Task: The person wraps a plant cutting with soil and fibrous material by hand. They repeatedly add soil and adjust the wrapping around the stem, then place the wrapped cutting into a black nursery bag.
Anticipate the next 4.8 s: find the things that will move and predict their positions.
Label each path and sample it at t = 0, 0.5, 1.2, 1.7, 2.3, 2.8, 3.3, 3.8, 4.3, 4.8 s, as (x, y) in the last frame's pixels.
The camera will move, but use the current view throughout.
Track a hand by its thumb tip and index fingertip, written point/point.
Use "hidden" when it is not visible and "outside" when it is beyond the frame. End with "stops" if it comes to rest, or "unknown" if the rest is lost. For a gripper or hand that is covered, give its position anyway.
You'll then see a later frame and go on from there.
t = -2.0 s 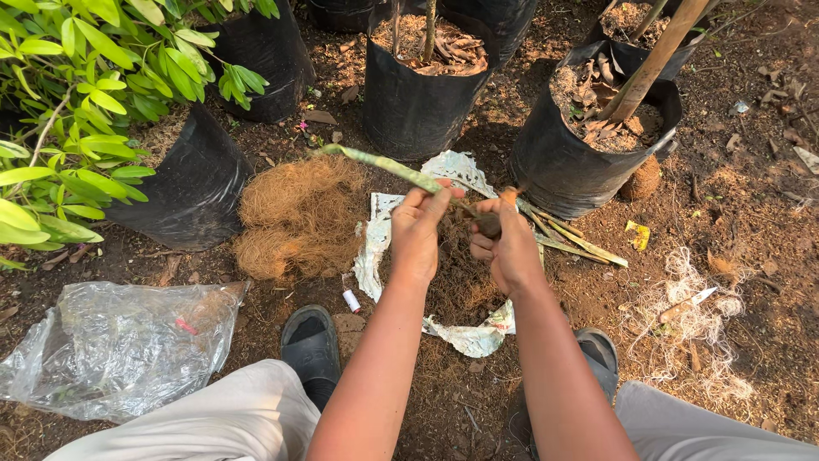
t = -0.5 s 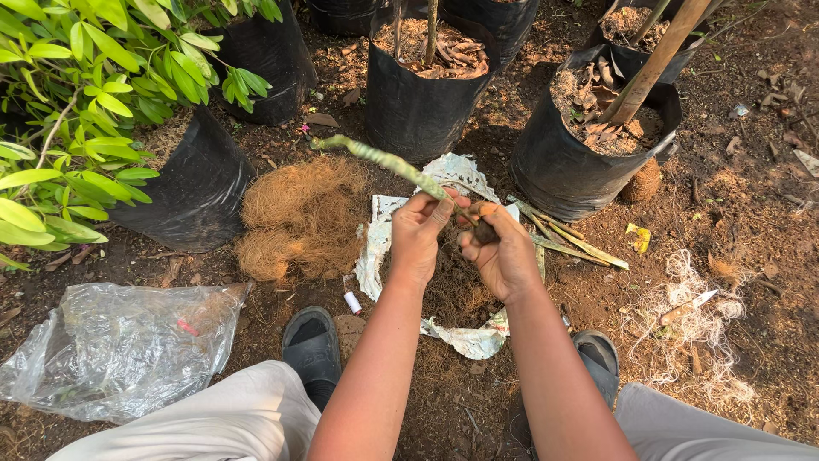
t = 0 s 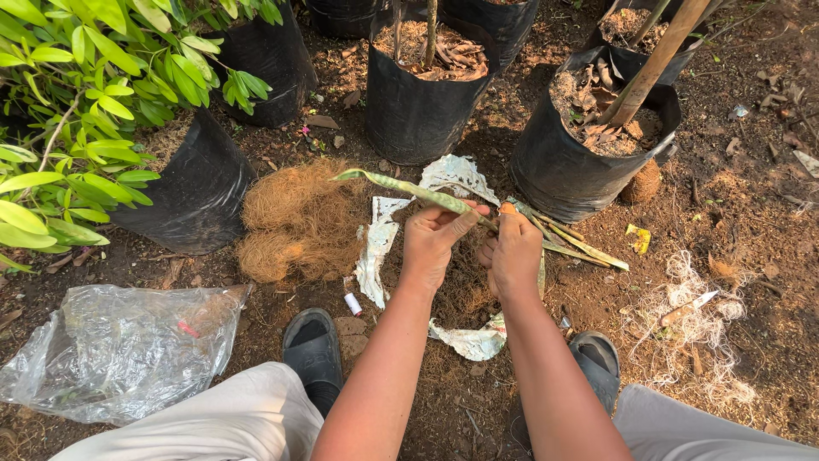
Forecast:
snake plant leaf cutting with soil ball: (425, 193) (415, 188) (415, 182) (413, 178) (411, 182) (422, 172) (426, 195) (416, 193) (415, 189) (415, 183)
left hand: (475, 218)/(472, 205) (469, 211)/(461, 202) (472, 214)/(462, 205) (458, 202)/(446, 201) (461, 200)/(445, 200) (472, 214)/(467, 204) (490, 226)/(479, 218) (472, 213)/(469, 209) (459, 214)/(469, 223) (442, 211)/(450, 218)
right hand: (510, 205)/(500, 228) (505, 204)/(484, 221) (508, 202)/(485, 231) (514, 206)/(480, 220) (494, 210)/(474, 223) (501, 209)/(480, 218) (518, 206)/(498, 232) (497, 216)/(476, 233) (491, 221)/(469, 225) (485, 254)/(487, 250)

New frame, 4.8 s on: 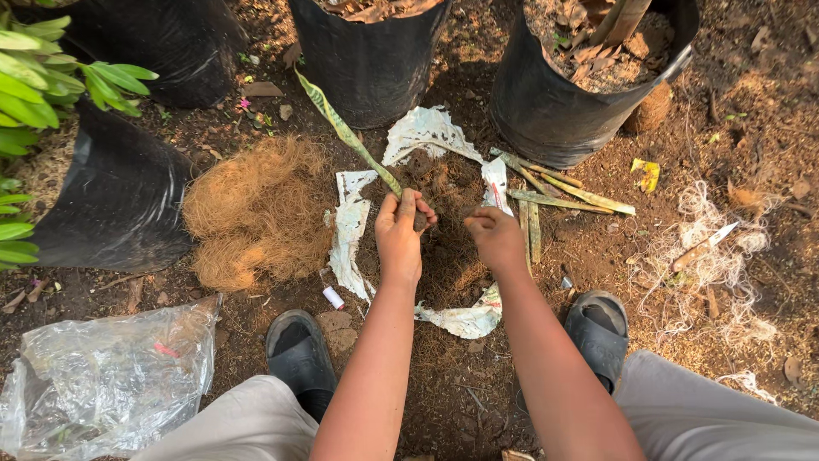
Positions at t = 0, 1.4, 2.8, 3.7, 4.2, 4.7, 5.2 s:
snake plant leaf cutting with soil ball: (371, 161) (353, 164) (338, 167) (377, 130) (425, 120) (396, 139) (406, 127)
left hand: (408, 191)/(419, 197) (392, 195)/(401, 198) (368, 202)/(387, 198) (417, 197)/(427, 186) (445, 216)/(452, 192) (421, 207)/(450, 197) (429, 199)/(440, 190)
right hand: (469, 226)/(473, 219) (431, 257)/(429, 218) (431, 206)/(432, 192) (461, 218)/(452, 197) (459, 227)/(460, 206) (459, 221)/(464, 201) (439, 230)/(437, 203)

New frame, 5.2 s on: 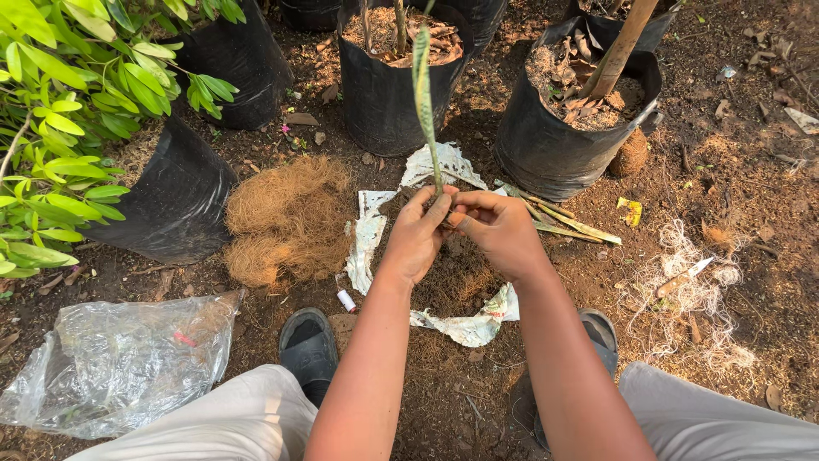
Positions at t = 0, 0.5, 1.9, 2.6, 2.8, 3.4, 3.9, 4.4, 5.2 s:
snake plant leaf cutting with soil ball: (430, 138) (414, 134) (464, 171) (459, 166) (482, 163) (476, 168) (496, 180) (493, 174) (478, 181)
left hand: (444, 195)/(453, 192) (445, 200)/(452, 193) (430, 197)/(447, 204) (422, 200)/(440, 212) (419, 204)/(434, 199) (415, 206)/(428, 203) (405, 202)/(423, 215) (421, 208)/(440, 222) (410, 202)/(430, 219)
right hand: (452, 220)/(450, 200) (467, 207)/(466, 197) (444, 208)/(449, 195) (425, 217)/(429, 219) (437, 209)/(441, 205) (433, 217)/(431, 206) (432, 217)/(434, 205) (450, 204)/(449, 192) (445, 215)/(439, 199)

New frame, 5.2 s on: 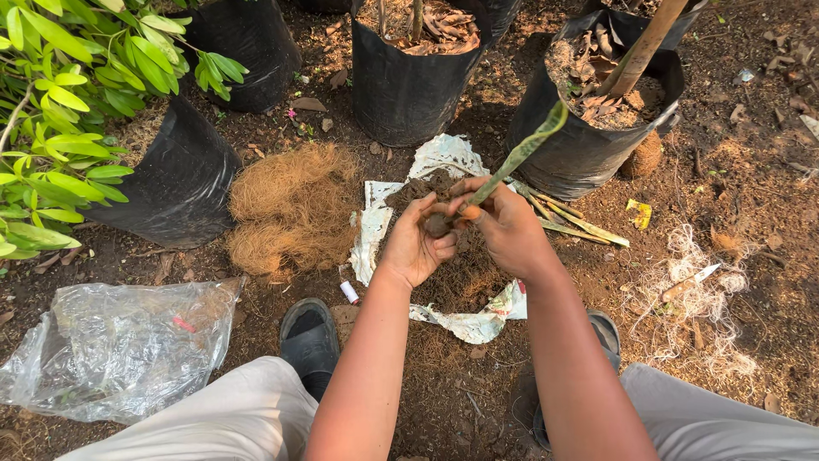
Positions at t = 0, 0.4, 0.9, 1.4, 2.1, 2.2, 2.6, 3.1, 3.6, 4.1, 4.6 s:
snake plant leaf cutting with soil ball: (499, 175) (440, 180) (400, 167) (399, 157) (432, 134) (449, 131) (438, 116) (438, 125) (422, 127) (435, 121) (440, 123)
left hand: (427, 193)/(447, 212) (419, 203)/(434, 222) (387, 201)/(413, 208) (407, 205)/(415, 191) (406, 192)/(429, 189) (406, 186)/(442, 185) (460, 208)/(463, 184) (453, 201)/(463, 190) (444, 198)/(455, 185) (440, 201)/(460, 188) (449, 195)/(462, 193)
right hand: (464, 209)/(458, 192) (443, 222)/(438, 199) (462, 233)/(468, 217) (451, 251)/(457, 230) (489, 216)/(499, 195) (487, 215)/(497, 192) (475, 212)/(486, 189) (472, 208)/(484, 189) (481, 201)/(487, 185) (490, 203)/(487, 185) (474, 213)/(474, 193)

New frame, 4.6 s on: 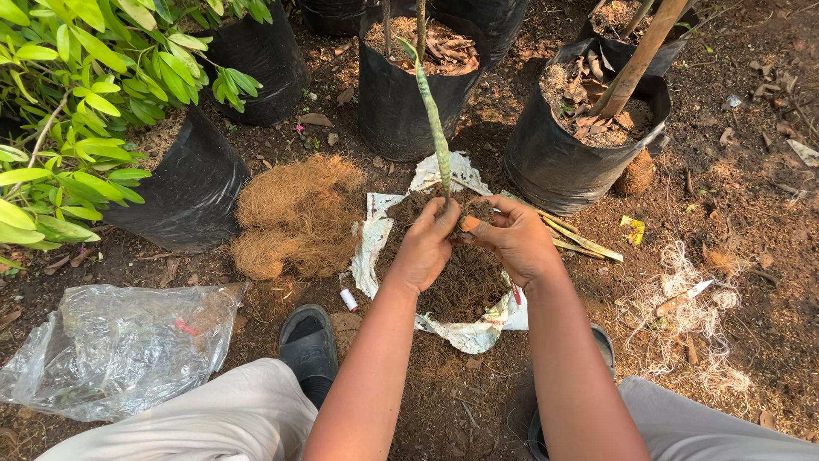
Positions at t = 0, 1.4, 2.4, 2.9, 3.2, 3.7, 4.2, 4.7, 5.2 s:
snake plant leaf cutting with soil ball: (439, 138) (442, 136) (466, 141) (452, 146) (440, 148) (420, 146) (378, 145) (469, 157) (507, 181)
left hand: (447, 206)/(460, 204) (455, 197)/(458, 193) (470, 242)/(463, 225) (467, 245)/(459, 233) (465, 251)/(457, 237) (448, 243)/(440, 233) (410, 224)/(407, 223) (433, 196)/(454, 228) (433, 199)/(459, 213)
right hand: (471, 222)/(472, 204) (480, 209)/(482, 195) (483, 235)/(487, 213) (484, 244)/(485, 225) (487, 246)/(490, 226) (519, 225)/(506, 211) (494, 239)/(496, 228) (491, 213)/(481, 183) (470, 210)/(475, 197)

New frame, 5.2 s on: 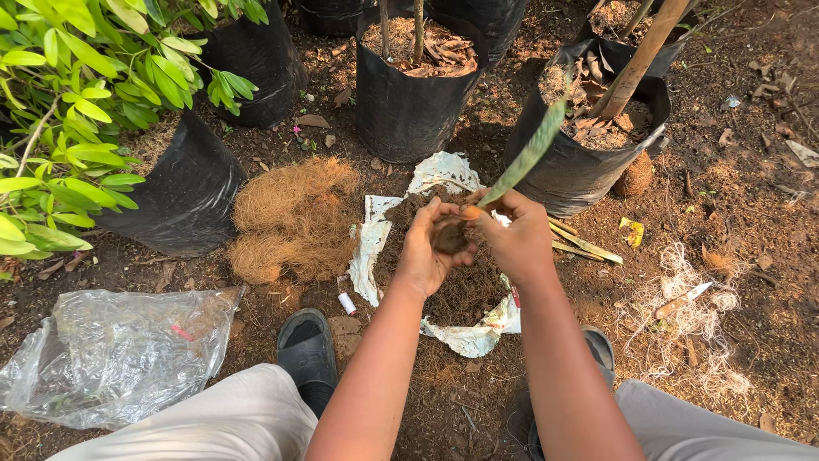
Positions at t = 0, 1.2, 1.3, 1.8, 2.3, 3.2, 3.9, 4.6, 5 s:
snake plant leaf cutting with soil ball: (505, 183) (506, 185) (501, 185) (519, 189) (515, 198) (520, 159) (515, 148) (444, 169) (421, 165)
left hand: (431, 201)/(457, 216) (425, 208)/(438, 228) (426, 209)/(440, 229) (441, 209)/(454, 218) (429, 213)/(445, 220) (440, 206)/(465, 201) (453, 197)/(467, 186) (463, 199)/(481, 194) (437, 182)/(456, 183)
right hand: (468, 213)/(473, 199) (450, 219)/(457, 211) (444, 221)/(453, 211) (455, 214)/(460, 208) (450, 223)/(456, 213) (460, 209)/(454, 192) (474, 216)/(466, 204) (455, 233)/(460, 239) (450, 229)/(446, 226)

